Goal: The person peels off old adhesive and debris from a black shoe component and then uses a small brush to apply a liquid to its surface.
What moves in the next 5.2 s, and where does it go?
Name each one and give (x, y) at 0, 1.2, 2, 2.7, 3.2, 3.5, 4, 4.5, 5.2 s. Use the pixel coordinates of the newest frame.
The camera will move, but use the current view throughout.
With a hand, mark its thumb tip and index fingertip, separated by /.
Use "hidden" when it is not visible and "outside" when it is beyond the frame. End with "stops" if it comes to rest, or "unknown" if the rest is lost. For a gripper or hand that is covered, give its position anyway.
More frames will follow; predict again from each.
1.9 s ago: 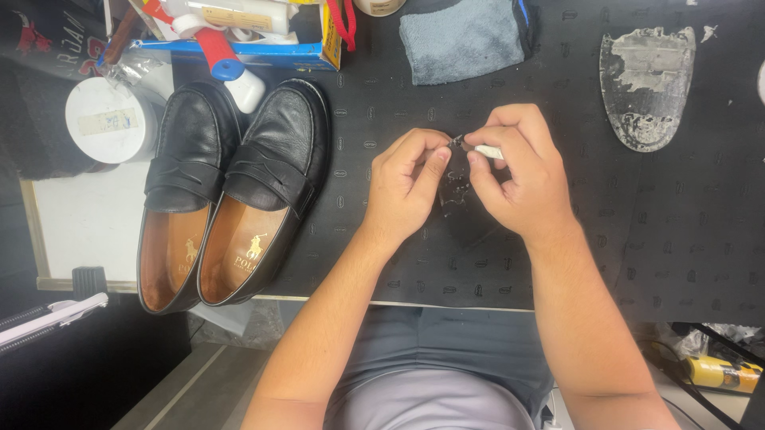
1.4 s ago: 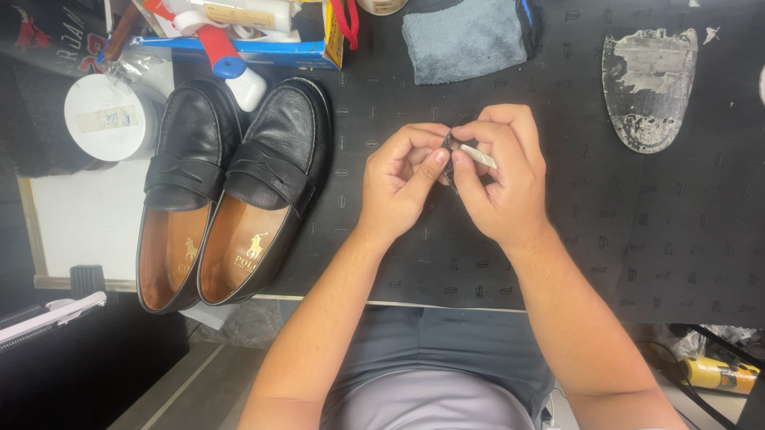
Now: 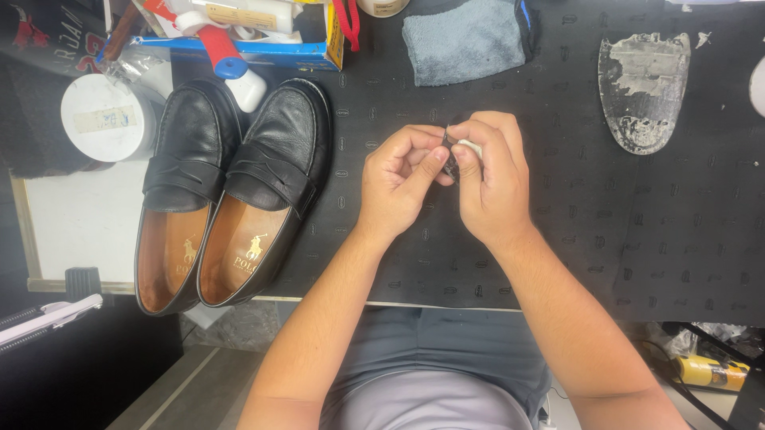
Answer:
black rubber half sole: (451, 165) (455, 169) (453, 191) (455, 199) (454, 196) (457, 198) (456, 198) (457, 198) (451, 176)
small white-handled tool: (471, 147) (475, 149) (489, 153) (488, 154) (483, 149) (498, 153) (489, 156) stops
left hand: (443, 152)/(447, 145) (444, 151)/(450, 144) (446, 145)/(449, 142) (452, 152)/(456, 149) (450, 149)/(454, 148) (453, 152)/(456, 151) (456, 153)/(458, 152) (454, 151)/(456, 150) (434, 146)/(433, 135)
right hand: (457, 143)/(458, 130) (460, 145)/(460, 133) (472, 153)/(470, 133) (474, 158)/(470, 143) (472, 151)/(469, 138) (481, 153)/(477, 137) (475, 159)/(471, 142) (475, 153)/(471, 140) (479, 150)/(475, 133)

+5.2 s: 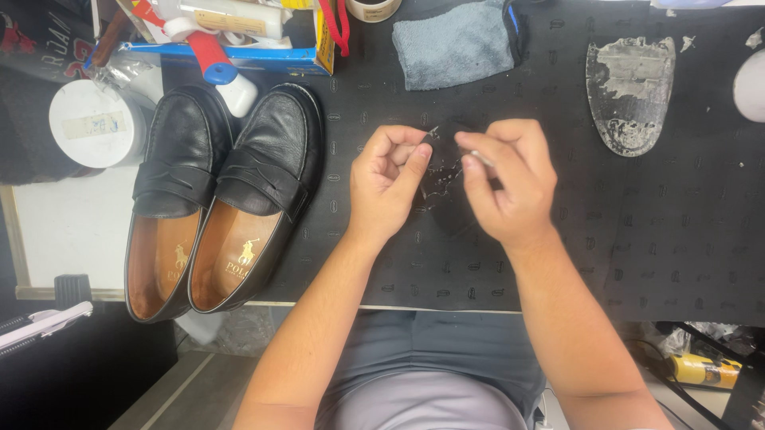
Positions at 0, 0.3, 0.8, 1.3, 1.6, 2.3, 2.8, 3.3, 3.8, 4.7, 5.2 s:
black rubber half sole: (443, 179) (439, 182) (446, 182) (451, 189) (451, 187) (451, 184) (452, 186) (449, 174) (474, 153) (525, 97) (519, 104)
small white-handled tool: (480, 156) (473, 167) (470, 164) (472, 165) (470, 160) (472, 159) (473, 160) (462, 154) (482, 160) (516, 170) (505, 176)
left hand: (426, 150)/(425, 139) (426, 162)/(424, 154) (438, 173)/(439, 158) (438, 171)/(439, 157) (438, 169)/(438, 156) (438, 169)/(436, 155) (440, 169)/(437, 155) (438, 167)/(432, 161) (432, 160)/(427, 135) (437, 150)/(429, 136) (442, 153)/(433, 151)
right hand: (470, 154)/(466, 137) (445, 160)/(457, 152) (451, 162)/(455, 149) (450, 161)/(451, 150) (449, 157)/(452, 146) (453, 159)/(459, 142) (452, 157)/(454, 146) (449, 149)/(451, 141) (505, 134)/(536, 103) (489, 149)/(492, 143) (488, 152)/(486, 144)

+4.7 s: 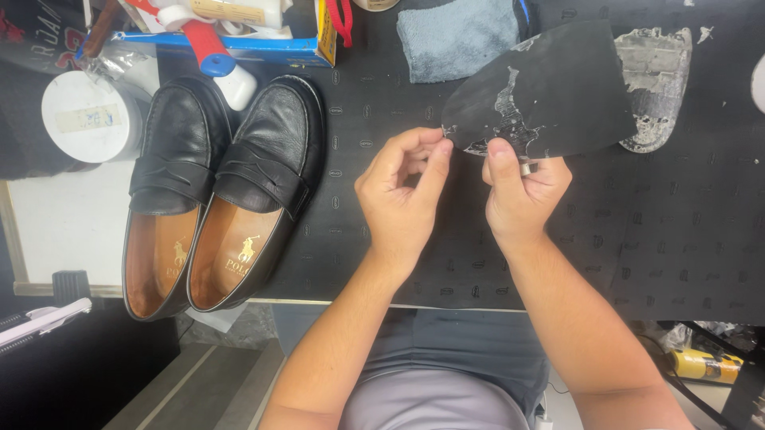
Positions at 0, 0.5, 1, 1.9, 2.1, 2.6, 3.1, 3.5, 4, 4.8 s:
black rubber half sole: (538, 93) (531, 100) (532, 99) (539, 105) (537, 95) (527, 90) (449, 111) (423, 122) (482, 88) (599, 90)
small white-handled tool: (526, 168) (514, 174) (502, 179) hidden hidden hidden hidden hidden hidden hidden
left hand: (445, 147)/(437, 132) (450, 150)/(440, 148) (440, 155)/(435, 150) (448, 155)/(445, 142) (451, 161)/(443, 155) (454, 163)/(451, 158) (392, 169)/(387, 160) (370, 180)/(362, 173) (399, 139)/(398, 143) (511, 159)/(521, 138)
right hand: (499, 146)/(501, 140) (497, 150)/(495, 141) (506, 141)/(499, 128) (474, 162)/(470, 153) (482, 157)/(471, 163) (482, 152)/(473, 154) (408, 172)/(402, 157) (390, 185)/(387, 178) (444, 154)/(443, 154) (515, 146)/(504, 149)

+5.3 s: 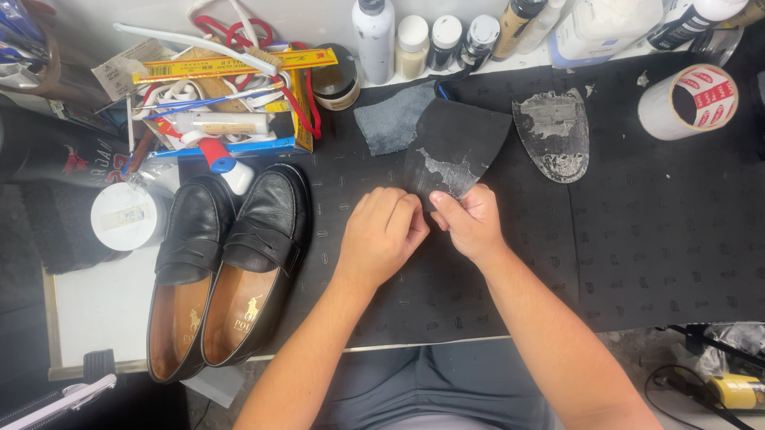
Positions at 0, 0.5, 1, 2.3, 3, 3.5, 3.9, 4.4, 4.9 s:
black rubber half sole: (455, 149) (447, 153) (442, 151) (427, 152) (445, 147) (461, 146) (454, 159) (438, 158) (372, 149)
left hand: (416, 213)/(414, 206) (417, 224)/(414, 213) (417, 220)/(415, 206) (416, 226)/(419, 211) (425, 215)/(414, 202) (406, 201)/(402, 200) (397, 206)/(391, 208) (393, 203)/(403, 202) (396, 194)/(397, 193)
right hand: (437, 195)/(434, 205) (433, 195)/(430, 206) (432, 196)/(430, 208) (430, 196)/(420, 202) (439, 191)/(426, 192) (426, 196)/(426, 209) (417, 203)/(415, 201) (428, 205)/(422, 204) (424, 207)/(428, 200)

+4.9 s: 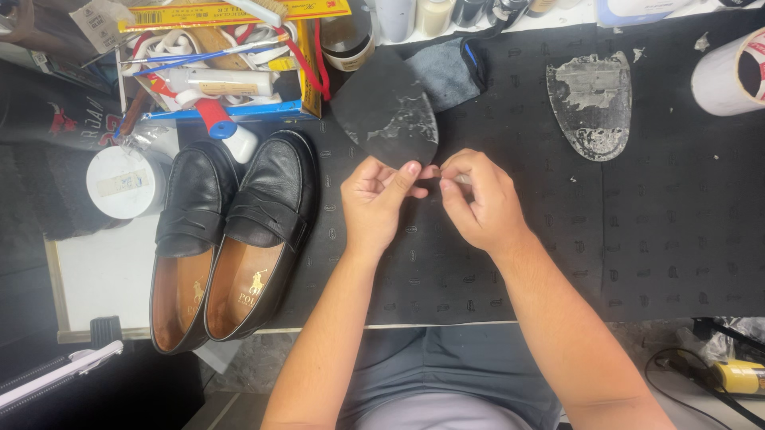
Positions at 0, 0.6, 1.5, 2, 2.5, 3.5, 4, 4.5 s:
black rubber half sole: (387, 111) (397, 115) (400, 119) (401, 120) (400, 121) (436, 138) (425, 137) (433, 138)
small white-handled tool: (461, 179) (450, 172) (451, 173) (451, 175) (451, 175) (506, 154) (450, 181) (451, 181)
left hand: (413, 164)/(413, 164) (426, 179)/(421, 180) (425, 180)/(423, 175) (429, 183)/(425, 178) (430, 183)/(426, 175) (413, 178)/(411, 176) (415, 175)/(419, 177) (418, 180)/(417, 187)
right hand: (444, 181)/(449, 173) (441, 175)/(437, 159) (444, 176)/(438, 158) (443, 176)/(436, 165) (447, 178)/(440, 160) (474, 156)/(510, 122) (436, 185)/(437, 170) (440, 184)/(436, 171)

